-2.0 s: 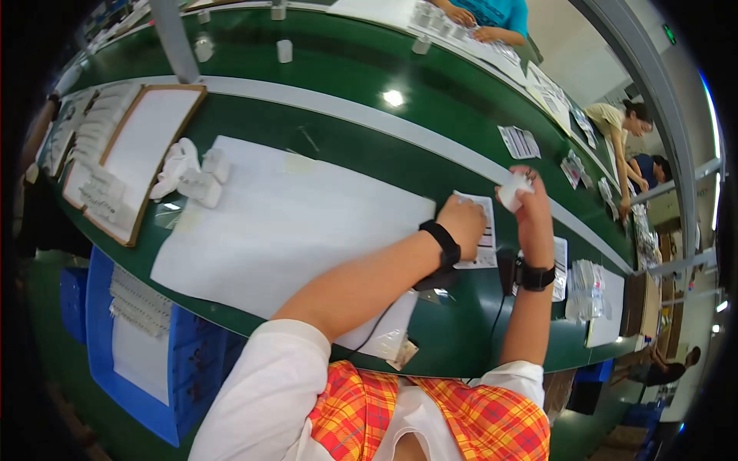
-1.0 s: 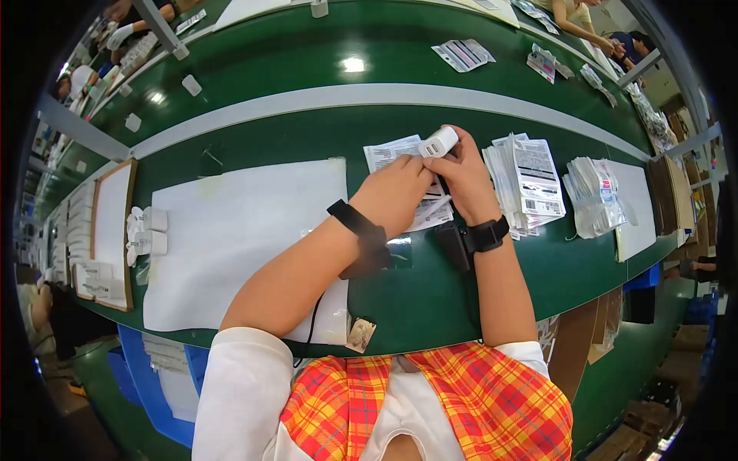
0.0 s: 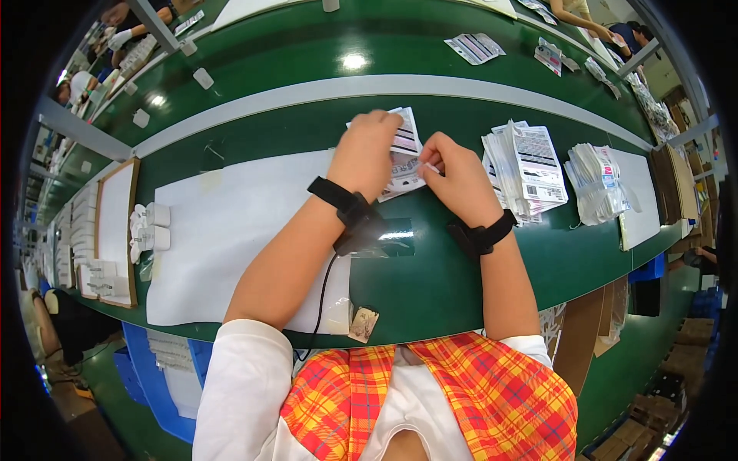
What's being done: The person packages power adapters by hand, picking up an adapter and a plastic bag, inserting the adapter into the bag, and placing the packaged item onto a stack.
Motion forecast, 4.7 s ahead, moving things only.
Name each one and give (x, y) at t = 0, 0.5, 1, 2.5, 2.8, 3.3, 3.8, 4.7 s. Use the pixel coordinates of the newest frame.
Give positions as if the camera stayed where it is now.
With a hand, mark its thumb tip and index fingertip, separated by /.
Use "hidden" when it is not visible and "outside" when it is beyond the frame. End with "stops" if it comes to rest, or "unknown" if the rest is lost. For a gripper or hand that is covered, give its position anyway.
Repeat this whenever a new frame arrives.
printed plastic bag: (390, 136) (422, 105) (429, 114) (429, 149) (424, 149) (426, 153) (443, 50) (488, 45)
printed plastic bag: (401, 177) (401, 177) (401, 177) (401, 177) (401, 177) (401, 177) (405, 157) (402, 153)
left hand: (386, 151)/(400, 119) (410, 122)/(408, 115) (393, 106)/(402, 110) (413, 176)/(420, 163) (405, 174)/(407, 160) (404, 175)/(401, 159) (396, 159)/(404, 149) (416, 173)/(415, 138)
right hand: (424, 173)/(428, 160) (475, 130)/(468, 123) (450, 128)/(436, 132) (527, 348)/(535, 344) (626, 296)/(639, 295) (459, 154)/(448, 103) (459, 79)/(452, 56) (457, 245)/(432, 227)

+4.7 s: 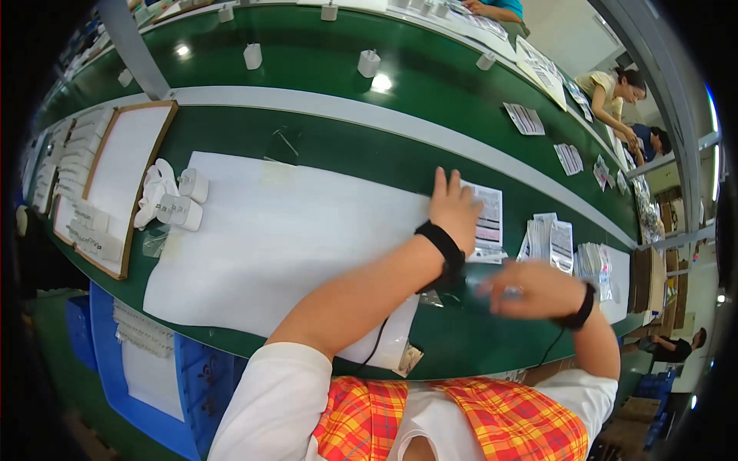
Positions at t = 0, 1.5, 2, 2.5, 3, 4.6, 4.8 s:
white power adapter: (368, 63) (501, 248) (498, 242) (497, 238) (496, 235) hidden hidden
printed plastic bag: (483, 221) (462, 216) (475, 213) (506, 236) (502, 211) (487, 224) (492, 226)
left hand: (468, 233)/(475, 202) (465, 232)/(477, 216) (468, 235)/(486, 206) (501, 238)/(507, 215) (492, 194)/(487, 198) (459, 235)/(471, 229) (467, 239)/(475, 233)
right hand: (503, 307)/(486, 288) (483, 262)/(501, 224) (479, 247)/(495, 219) (527, 230)/(520, 224) (515, 224)/(500, 232) (580, 355)/(580, 355) (524, 405)/(536, 406)

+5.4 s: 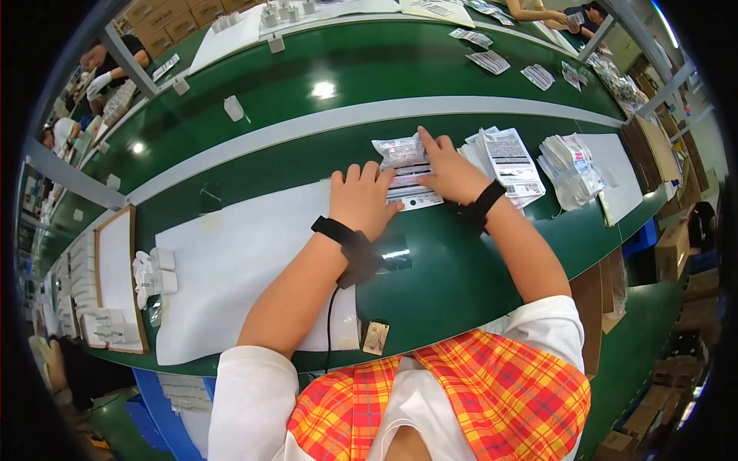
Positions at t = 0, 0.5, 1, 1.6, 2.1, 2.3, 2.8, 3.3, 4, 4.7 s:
white power adapter: (234, 108) (234, 108) (234, 108) (234, 108) (234, 108) (253, 88) (295, 123) (411, 151) hidden hidden
printed plastic bag: (407, 171) (437, 44) (468, 41) stops
printed plastic bag: hidden hidden (494, 143) (392, 189) (390, 179) (389, 180) (387, 181) (385, 173) (379, 155) (422, 156)
left hand: (396, 204)/(389, 174) (401, 192)/(389, 155) (394, 176)/(388, 150) (394, 210)/(397, 170) (397, 196)/(394, 161) (414, 183)/(416, 158) (400, 195)/(401, 175) (387, 188)/(395, 167) (385, 182)/(390, 154) (409, 167)/(411, 143)
right hand: (430, 169)/(430, 128) (455, 80)/(466, 57) (495, 168)/(497, 154) (426, 261)/(400, 239) (294, 99)/(295, 84) (269, 96)/(277, 73) (395, 137)/(376, 108) (424, 166)/(429, 136) (399, 189)/(408, 171) (454, 158)/(452, 145)

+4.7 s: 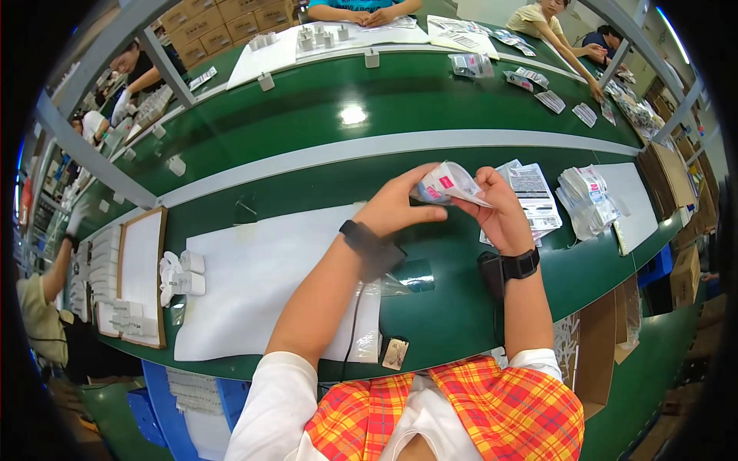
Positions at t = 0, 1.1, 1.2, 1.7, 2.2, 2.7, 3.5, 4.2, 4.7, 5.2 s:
white power adapter: (176, 165) (176, 165) (176, 165) (176, 165) (176, 165) (176, 165) (176, 165) (176, 165) (176, 165) (215, 150)
printed plastic bag: (450, 186) (429, 188) (429, 190) (427, 191) (403, 186) (414, 191) (462, 81) stops
printed plastic bag: hidden hidden hidden hidden hidden hidden (536, 198) (428, 207) (437, 210) (443, 202)
left hand: (438, 196)/(440, 173) (408, 212)/(424, 202) (408, 214)/(425, 203) (411, 213)/(424, 204) (405, 209)/(413, 196) (407, 219)/(402, 194) (419, 205)/(418, 179) (417, 225)/(414, 186) (439, 236)/(444, 203) (401, 205)/(405, 186)
right hand: (479, 188)/(478, 176) (429, 224)/(422, 217) (424, 223)/(419, 218) (452, 236)/(455, 235) (526, 368)/(535, 370) (529, 231)/(535, 195) (537, 200)/(533, 190) (446, 254)/(424, 236) (371, 171)/(369, 165) (235, 158)/(228, 136)

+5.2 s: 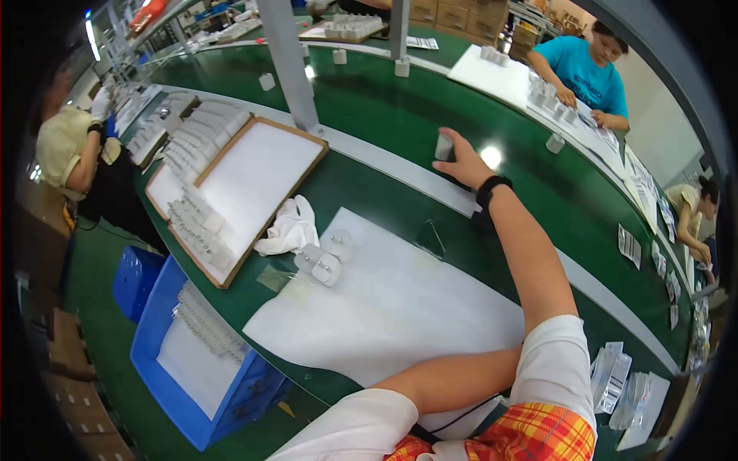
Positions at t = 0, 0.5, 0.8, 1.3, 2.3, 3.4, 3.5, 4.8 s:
white power adapter: (444, 146) (594, 261) (601, 356) (565, 380) hidden hidden hidden hidden
printed plastic bag: (562, 338) (568, 333) (563, 327) (553, 312) (579, 309) (566, 327) (565, 329) (562, 333)
left hand: (546, 327)/(556, 313) (559, 343)/(567, 325) (555, 354)/(569, 331) (561, 339)/(563, 326) (578, 333)/(579, 322) (545, 339)/(559, 336) (545, 339)/(559, 337) (541, 351)/(554, 329)
right hand: (438, 160)/(445, 132) (597, 237)/(583, 218) (587, 353)/(604, 330) (554, 372)/(572, 351) (611, 356)/(608, 346) (553, 361)/(552, 355) (552, 363)/(551, 358) (618, 398)/(635, 374)

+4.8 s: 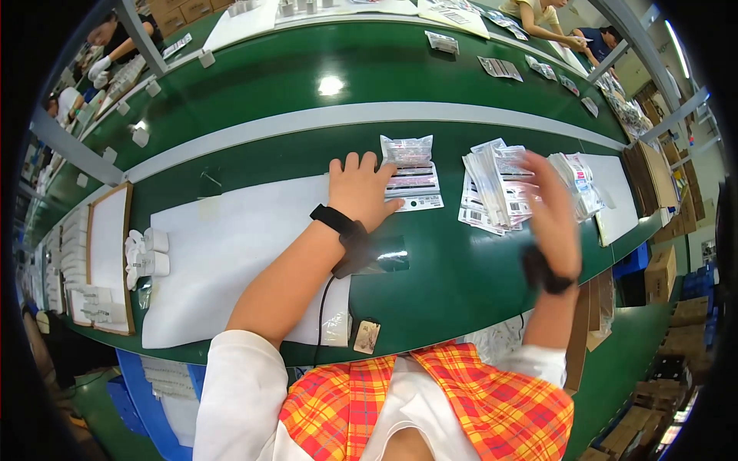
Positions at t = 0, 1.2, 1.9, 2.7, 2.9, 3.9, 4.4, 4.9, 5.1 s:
white power adapter: (157, 241) (157, 241) (157, 241) (157, 241) (157, 241) (166, 234) (402, 132) (422, 188) (421, 190)
printed plastic bag: (411, 173) (459, 69) stops
printed plastic bag: hidden (520, 184) (517, 171) (399, 185) (397, 184) (407, 162) (412, 173) (386, 169) (379, 172)
left hand: (393, 204)/(391, 175) (468, 236)/(481, 195) (491, 176)/(502, 164) (378, 181)/(389, 171) (378, 182)/(387, 167) (421, 193)/(421, 176) (424, 188)/(425, 163) (414, 191)/(409, 170) (407, 196)/(400, 160)
right hand: (525, 191)/(524, 154) (488, 451)/outside (522, 460)/(520, 460) (407, 203)/(394, 189) (405, 215)/(390, 201) (184, 232)/(164, 222) (400, 145)/(398, 106) (412, 217)/(415, 177) (417, 203)/(420, 175)

